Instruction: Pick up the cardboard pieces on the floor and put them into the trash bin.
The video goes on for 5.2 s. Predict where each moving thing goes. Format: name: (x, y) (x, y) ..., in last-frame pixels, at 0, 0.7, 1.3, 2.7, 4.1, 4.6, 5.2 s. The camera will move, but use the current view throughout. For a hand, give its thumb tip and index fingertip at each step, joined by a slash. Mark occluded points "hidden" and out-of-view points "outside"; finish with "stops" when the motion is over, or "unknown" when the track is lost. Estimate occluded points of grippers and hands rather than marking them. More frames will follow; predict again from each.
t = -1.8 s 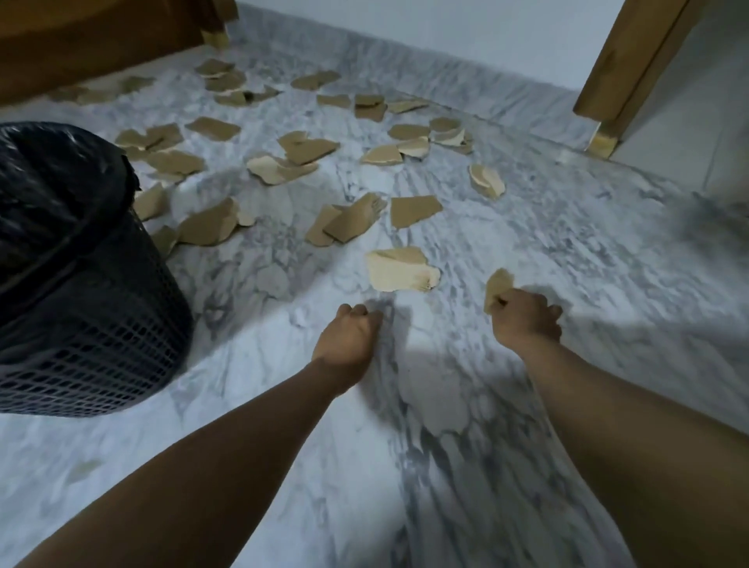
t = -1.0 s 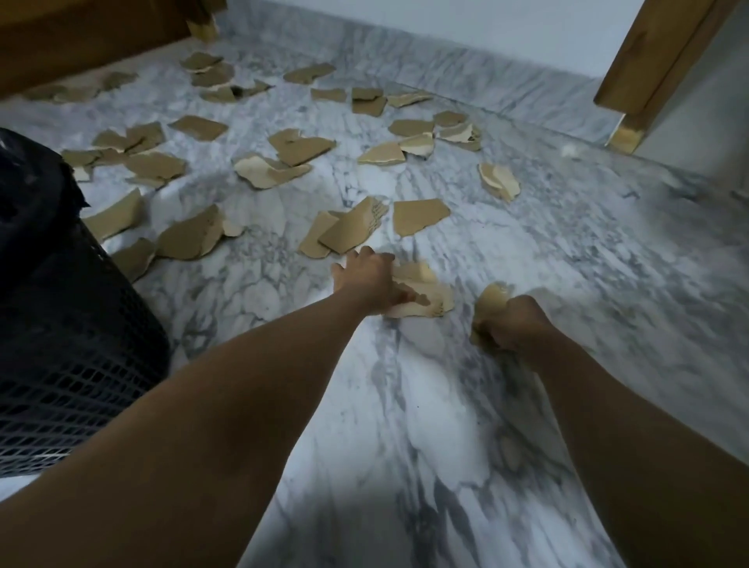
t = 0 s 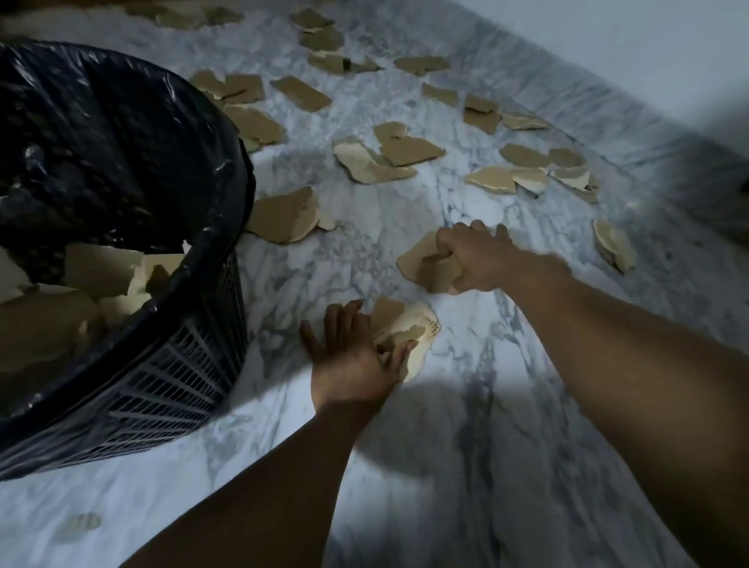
black mesh trash bin: (117, 258) (117, 258) (117, 258) (117, 258) outside outside outside
bunch of pale cardboard pieces: (404, 334) (412, 337) (444, 277) (602, 277) hidden hidden hidden
bunch of brown cardboard pieces: (429, 263) (520, 364) (519, 379) (674, 65) hidden hidden hidden
left hand: (403, 341)/(366, 327) (414, 347)/(374, 327) (450, 292)/(411, 255) (652, 506)/(520, 294) unknown
right hand: (451, 290)/(441, 257) (485, 372)/(519, 314) (479, 368)/(519, 348) (627, 133)/(675, 101) unknown

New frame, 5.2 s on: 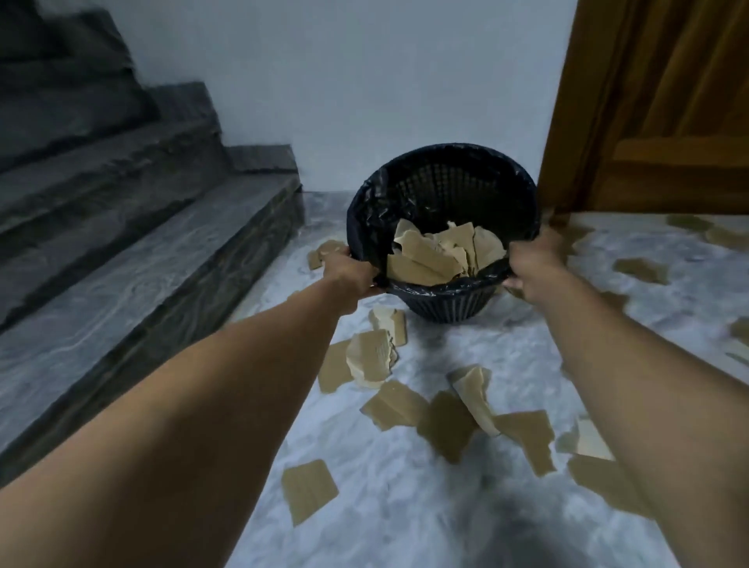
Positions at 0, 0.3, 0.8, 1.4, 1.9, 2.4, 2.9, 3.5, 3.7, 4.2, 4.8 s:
black mesh trash bin: (445, 231) (455, 249) (461, 249) stops
bunch of small cardboard pieces: (202, 524) (202, 524) (202, 524) (206, 503) (151, 500) (139, 489) (169, 471) (175, 474) (183, 441) (197, 417) (231, 454)
bunch of cardboard with large triangular piece: (309, 490) (309, 490) (309, 490) (293, 489) (282, 494) (281, 494) (249, 451) (223, 402) (282, 419) (282, 423) (327, 432)
left hand: (377, 277)/(375, 254) (392, 252)/(384, 242) (305, 405)/(297, 373) (192, 529)/(193, 488) (134, 499)/(121, 483) (128, 501)/(135, 482) (155, 464)/(157, 431) (168, 473)/(167, 432) (172, 450)/(176, 414) (193, 421)/(192, 393) (228, 450)/(219, 438)
right hand: (512, 246)/(509, 230) (509, 247)/(508, 237) (395, 385)/(402, 379) (294, 500)/(304, 463) (270, 490)/(293, 461) (268, 489)/(293, 450) (240, 450)/(261, 429) (231, 403)/(256, 372) (287, 420)/(310, 394) (290, 426)/(313, 392) (336, 428)/(348, 407)

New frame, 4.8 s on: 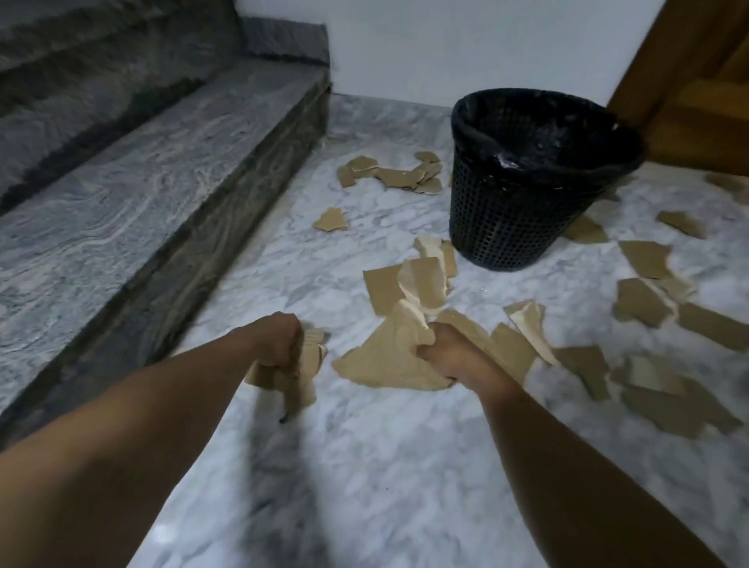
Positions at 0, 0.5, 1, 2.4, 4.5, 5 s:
bunch of small cardboard pieces: (295, 369) (440, 373) (447, 391) (402, 318) (530, 73) hidden
bunch of cardboard with large triangular piece: (396, 354) (496, 398) (501, 394) (514, 353) (609, 57) hidden
left hand: (290, 364)/(285, 352) (446, 383)/(455, 332) (458, 390)/(447, 358) (409, 310)/(397, 308) (554, 12)/(525, 0) (540, 85)/(498, 71)
right hand: (411, 350)/(415, 332) (506, 394)/(499, 372) (492, 395)/(519, 374) (515, 337)/(534, 348) (626, 41)/(643, 42) (600, 75)/(628, 99)

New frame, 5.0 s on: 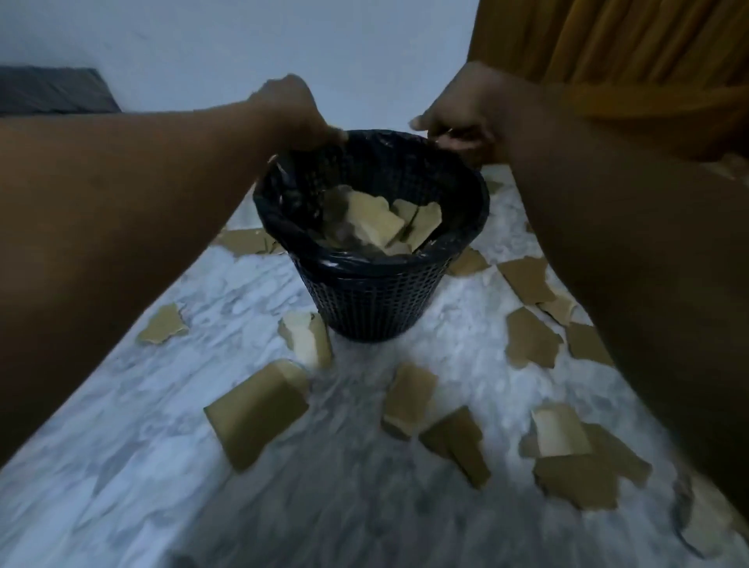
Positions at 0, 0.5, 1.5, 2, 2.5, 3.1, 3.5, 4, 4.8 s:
bunch of taped cardboard pieces: (407, 398) (407, 398) (414, 404) (521, 411) (547, 454) (523, 411) (567, 405) (535, 363) (550, 408)
bunch of torn cardboard pieces: (458, 443) (458, 443) (477, 512) (585, 457) (589, 459) (569, 421) (683, 410) (641, 415) (652, 428)
left hand: (349, 140)/(298, 124) (542, 306)/(531, 309) (432, 409)/(422, 372) (533, 404)/(504, 386) (557, 462)/(547, 408) (534, 420)/(526, 397) (590, 414)/(570, 388) (554, 363)/(517, 312) (564, 411)/(557, 385)
right hand: (415, 119)/(449, 148) (477, 265)/(482, 266) (466, 498)/(446, 431) (579, 436)/(592, 435) (594, 446)/(595, 442) (565, 427)/(570, 424) (682, 405)/(713, 422) (636, 421)/(647, 416) (662, 437)/(698, 431)

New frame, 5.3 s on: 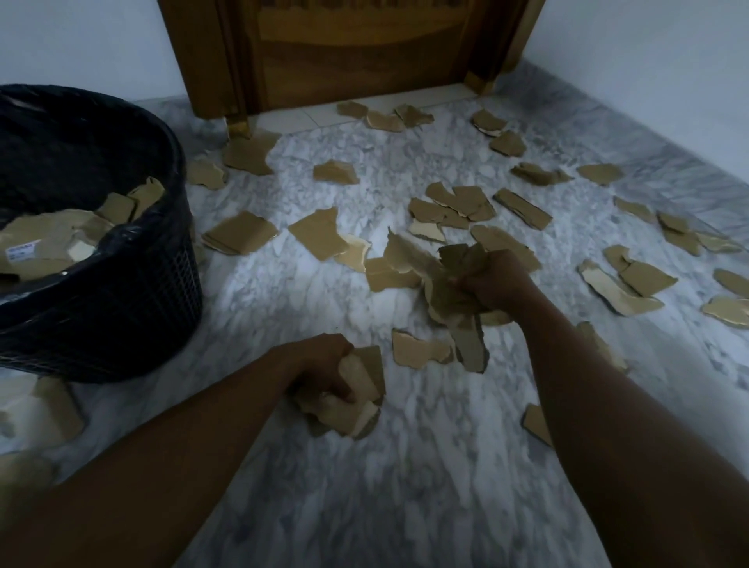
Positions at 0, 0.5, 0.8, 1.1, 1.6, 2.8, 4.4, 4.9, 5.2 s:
black mesh trash bin: (94, 234) (94, 234) (94, 234) (94, 234) (94, 234) (246, 124) (265, 90) stops
bunch of taped cardboard pieces: (348, 395) (424, 356) (418, 362) (404, 377) (144, 38) hidden hidden hidden hidden
bunch of torn cardboard pieces: (445, 293) (473, 310) (471, 320) (464, 313) outside hidden hidden hidden hidden
left hand: (357, 398)/(348, 342) (436, 358)/(420, 319) (430, 360)/(404, 328) (418, 366)/(393, 335) (154, 5)/(138, 1) (63, 23)/(22, 35) (230, 137)/(224, 132) (10, 487)/(63, 440) outside
right hand: (454, 278)/(470, 280) (465, 300)/(478, 290) (457, 315)/(475, 296) (451, 302)/(468, 263) outside (267, 61)/(262, 63) unknown

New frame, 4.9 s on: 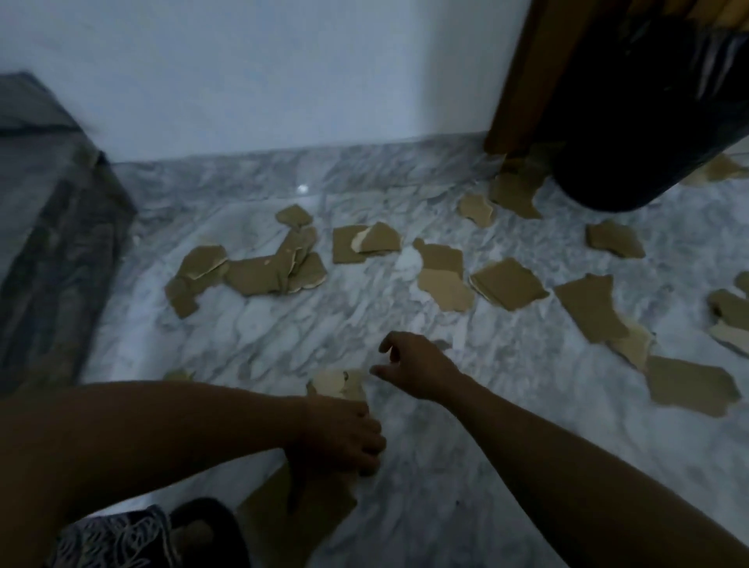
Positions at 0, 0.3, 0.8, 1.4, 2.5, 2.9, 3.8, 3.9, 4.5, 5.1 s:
bunch of cardboard with rectangular piece: (298, 509) (287, 442) (276, 408) (203, 407) (263, 300) (310, 241) (312, 260) (311, 261) (311, 233) (282, 313)
bunch of cardboard with pale folded piece: (337, 386) (337, 386) (306, 314) (235, 268) (323, 210) (385, 200) (327, 201) (325, 201) (346, 172) (416, 240)
left hand: (331, 477)/(366, 452) (296, 431)/(302, 373) (275, 391)/(273, 354) (194, 391)/(188, 353) (254, 288)/(238, 280) (309, 223)/(288, 196) (312, 251)/(301, 202) (312, 250)/(302, 213) (299, 220)/(284, 204) (283, 292)/(282, 276)
right hand: (371, 369)/(382, 353) (333, 397)/(367, 366) (318, 331)/(348, 280) (258, 258)/(281, 246) (338, 227)/(354, 223) (354, 236)/(369, 215) (349, 255)/(380, 236) (348, 256)/(377, 245) (361, 209)/(384, 218) (423, 263)/(446, 238)

